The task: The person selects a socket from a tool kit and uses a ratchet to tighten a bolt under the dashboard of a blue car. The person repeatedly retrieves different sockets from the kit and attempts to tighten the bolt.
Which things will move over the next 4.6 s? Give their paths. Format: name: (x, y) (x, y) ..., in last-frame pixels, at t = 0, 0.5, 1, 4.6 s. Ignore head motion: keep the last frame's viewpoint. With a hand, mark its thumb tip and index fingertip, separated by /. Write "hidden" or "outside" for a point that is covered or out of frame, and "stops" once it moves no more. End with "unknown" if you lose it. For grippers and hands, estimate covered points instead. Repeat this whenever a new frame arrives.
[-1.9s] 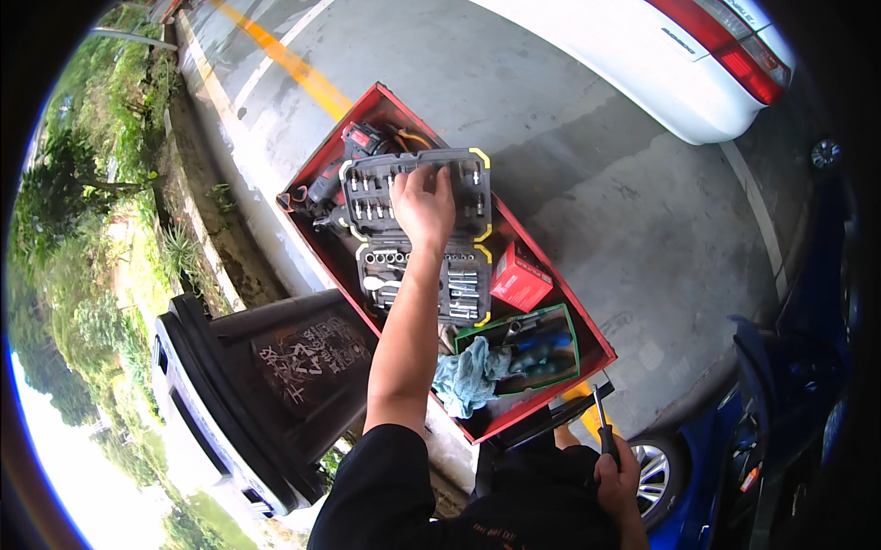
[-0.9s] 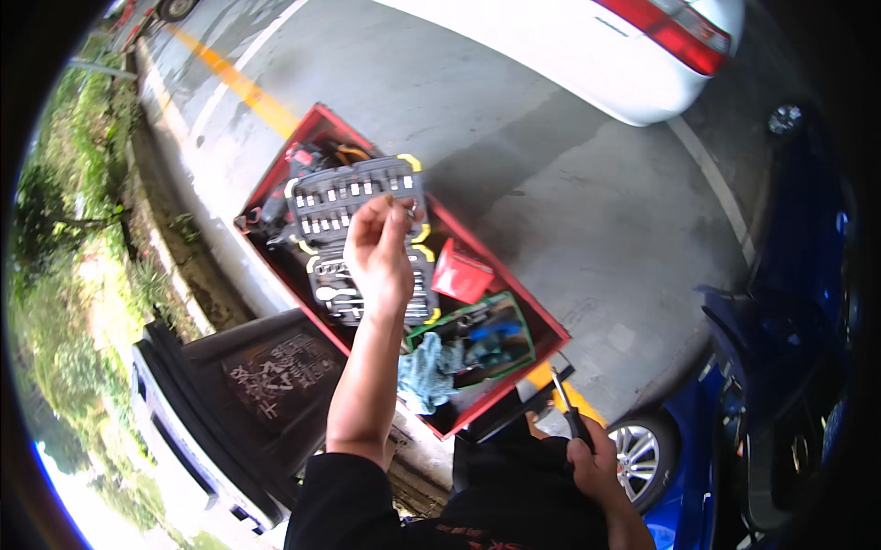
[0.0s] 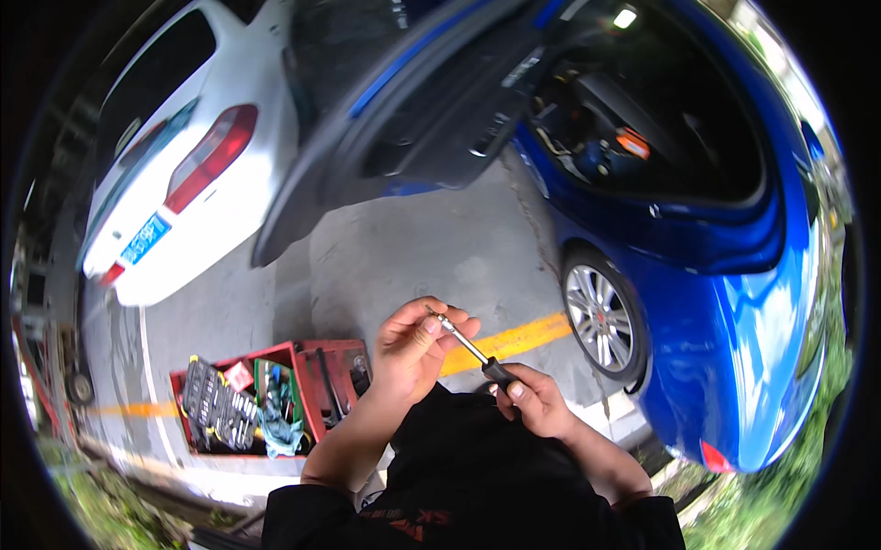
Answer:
black-handled socket driver: (489, 364) (625, 282) (672, 160) (624, 205)
small chrome bit socket: (443, 320) (615, 240) (685, 166) (600, 180)
left hand: (430, 323)/(440, 308) (606, 245)/(616, 219) (672, 169)/(678, 157) (646, 235)/(652, 223)
right hand: (507, 388)/(487, 378) (630, 298)/(626, 299) (752, 216)/(765, 211) (762, 202)/(759, 186)

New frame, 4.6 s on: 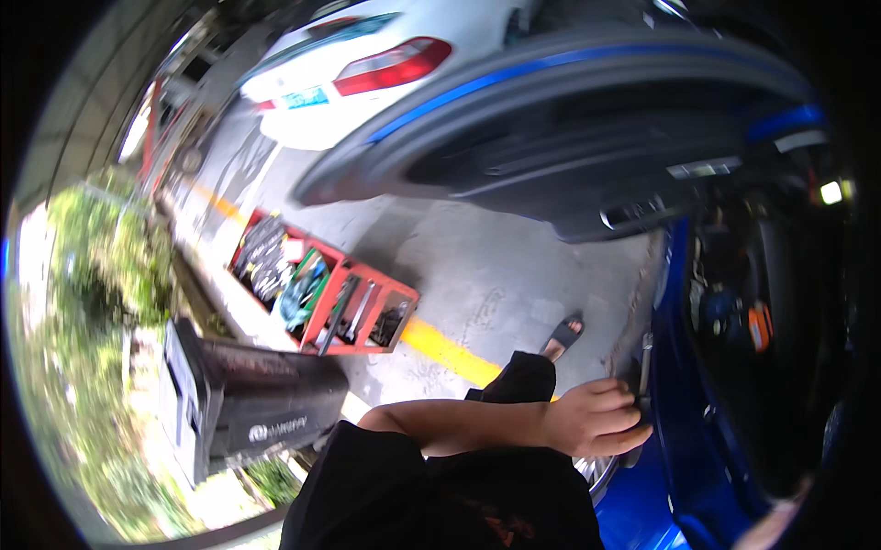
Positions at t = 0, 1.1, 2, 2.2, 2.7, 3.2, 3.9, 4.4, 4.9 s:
black-handled socket driver: (644, 385) (323, 292) (374, 305) (375, 301) (370, 301) (374, 301) (381, 303) stops
small chrome bit socket: (647, 341) hidden hidden hidden (278, 241) (277, 239) hidden hidden hidden
left hand: (636, 431)/(648, 428) (300, 254)/(308, 254) (280, 234)/(270, 223) (281, 234)/(274, 225) (281, 240)/(281, 240) (281, 237)/(278, 237) (267, 229)/(263, 225) (268, 270)/(267, 271) (273, 267)/(273, 267)
right hand: (780, 502)/(797, 481) (320, 297)/(321, 307) (368, 306)/(371, 314) (368, 303)/(371, 311) (364, 302)/(367, 311) (368, 302)/(371, 311) (375, 305)/(378, 313) stops

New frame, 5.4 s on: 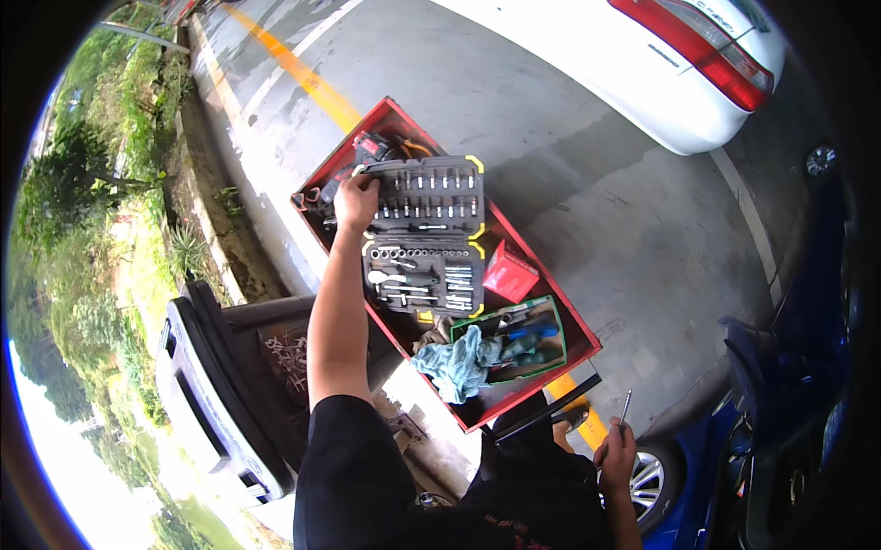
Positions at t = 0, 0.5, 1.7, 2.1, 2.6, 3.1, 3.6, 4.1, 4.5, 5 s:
black-handled socket driver: (621, 425) (621, 422) (635, 426) (636, 445) (648, 549) outside outside (746, 547) outside outside
small chrome bit socket: hidden hidden hidden (444, 210) (677, 539) outside outside outside outside hidden
left hand: (375, 180)/(373, 181) (462, 210)/(456, 205) (457, 213)/(453, 210) (450, 201)/(448, 200) (679, 535)/(688, 532) (697, 547)/(699, 547) (711, 549)/outside (741, 549)/(748, 549) outside outside
right hand: (616, 427)/(608, 423) (617, 424)/(607, 420) (631, 430)/(622, 423) (630, 450)/(624, 439) outside/(651, 541) outside outside unknown

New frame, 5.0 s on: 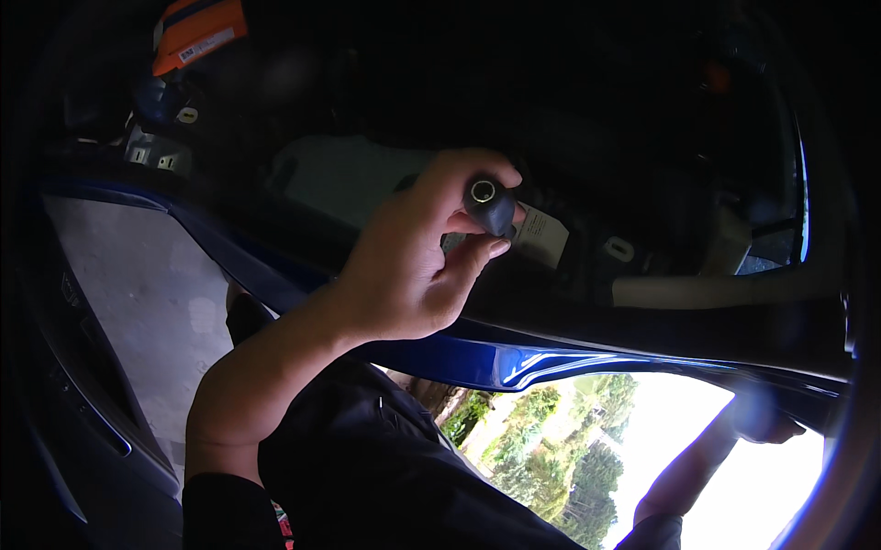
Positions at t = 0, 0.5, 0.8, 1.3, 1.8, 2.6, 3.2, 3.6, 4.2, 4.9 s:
black-handled socket driver: (493, 210) (491, 200) (545, 244) hidden hidden hidden (337, 304) (336, 514) outside hidden
small chrome bit socket: hidden hidden hidden hidden hidden hidden (456, 279) (376, 486) outside outside
left hand: (501, 241)/(511, 178) (502, 233)/(511, 176) (515, 262)/(591, 220) (520, 257)/(550, 207) (521, 283)/(547, 239) (594, 260)/(580, 257) (281, 330)/(254, 277) (293, 535)/(315, 532) outside outside
right hand: (794, 376)/(818, 369) (793, 378)/(819, 375) (792, 377)/(819, 375) (791, 379)/(820, 378) (792, 375)/(822, 375) (798, 364)/(830, 365) (793, 335)/(829, 337) unknown

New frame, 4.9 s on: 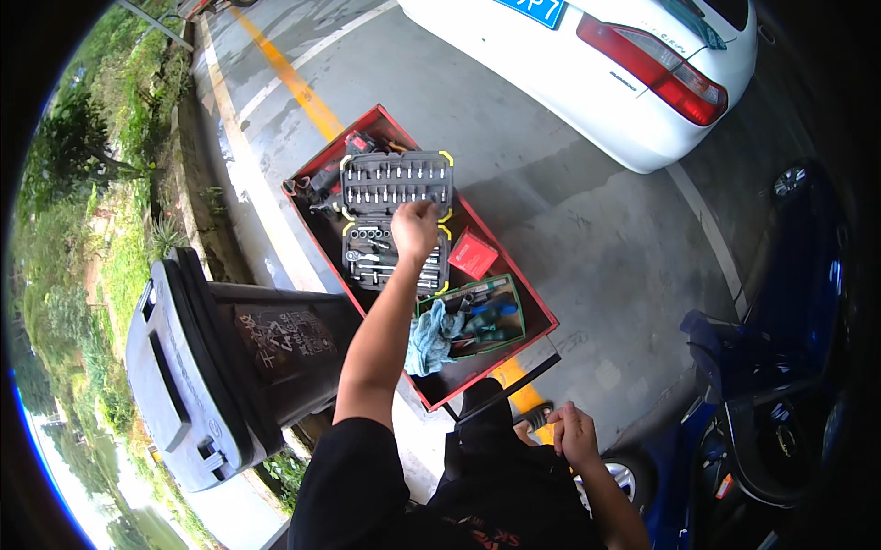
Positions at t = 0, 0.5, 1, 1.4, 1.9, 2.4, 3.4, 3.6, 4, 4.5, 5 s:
black-handled socket driver: hidden hidden hidden hidden hidden (593, 493) outside outside (669, 517) (710, 495) (700, 513)
small chrome bit socket: hidden hidden hidden hidden (396, 182) (619, 489) outside outside (694, 524) (727, 489) (715, 508)
left hand: (436, 208)/(431, 206) (437, 198)/(431, 195) (424, 194)/(416, 187) (366, 175)/(358, 176) (390, 174)/(392, 178) (622, 479)/(632, 477) outside outside (691, 510)/(683, 516) (730, 484)/(719, 494) (704, 516)/(703, 515)
right hand: (571, 402)/(552, 424) (579, 393)/(558, 407) (572, 393)/(554, 406) (568, 391)/(553, 402) (563, 403)/(549, 405) (589, 494)/(597, 471) outside outside outside unknown

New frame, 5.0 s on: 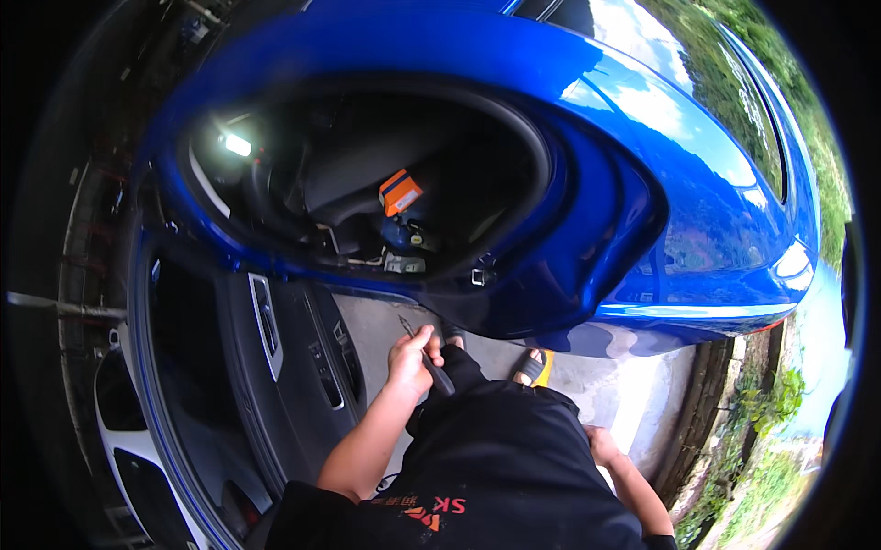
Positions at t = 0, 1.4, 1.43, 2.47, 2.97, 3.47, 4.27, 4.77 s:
black-handled socket driver: (427, 360) (400, 282) (402, 282) (459, 232) (470, 172) (480, 191) (488, 193) (487, 192)
small chrome bit socket: (405, 324) (385, 255) (387, 255) (421, 247) (451, 222) (478, 200) (486, 205) (485, 204)
left hand: (427, 328)/(430, 328) (398, 265)/(406, 257) (399, 263)/(408, 257) (431, 251)/(435, 245) (495, 201)/(496, 196) (491, 220)/(497, 212) stops
right hand: (576, 441)/(573, 433) (550, 420)/(560, 422) (549, 419)/(559, 420) (441, 231)/(443, 211) (451, 176)/(440, 164) (486, 187)/(475, 172) stops

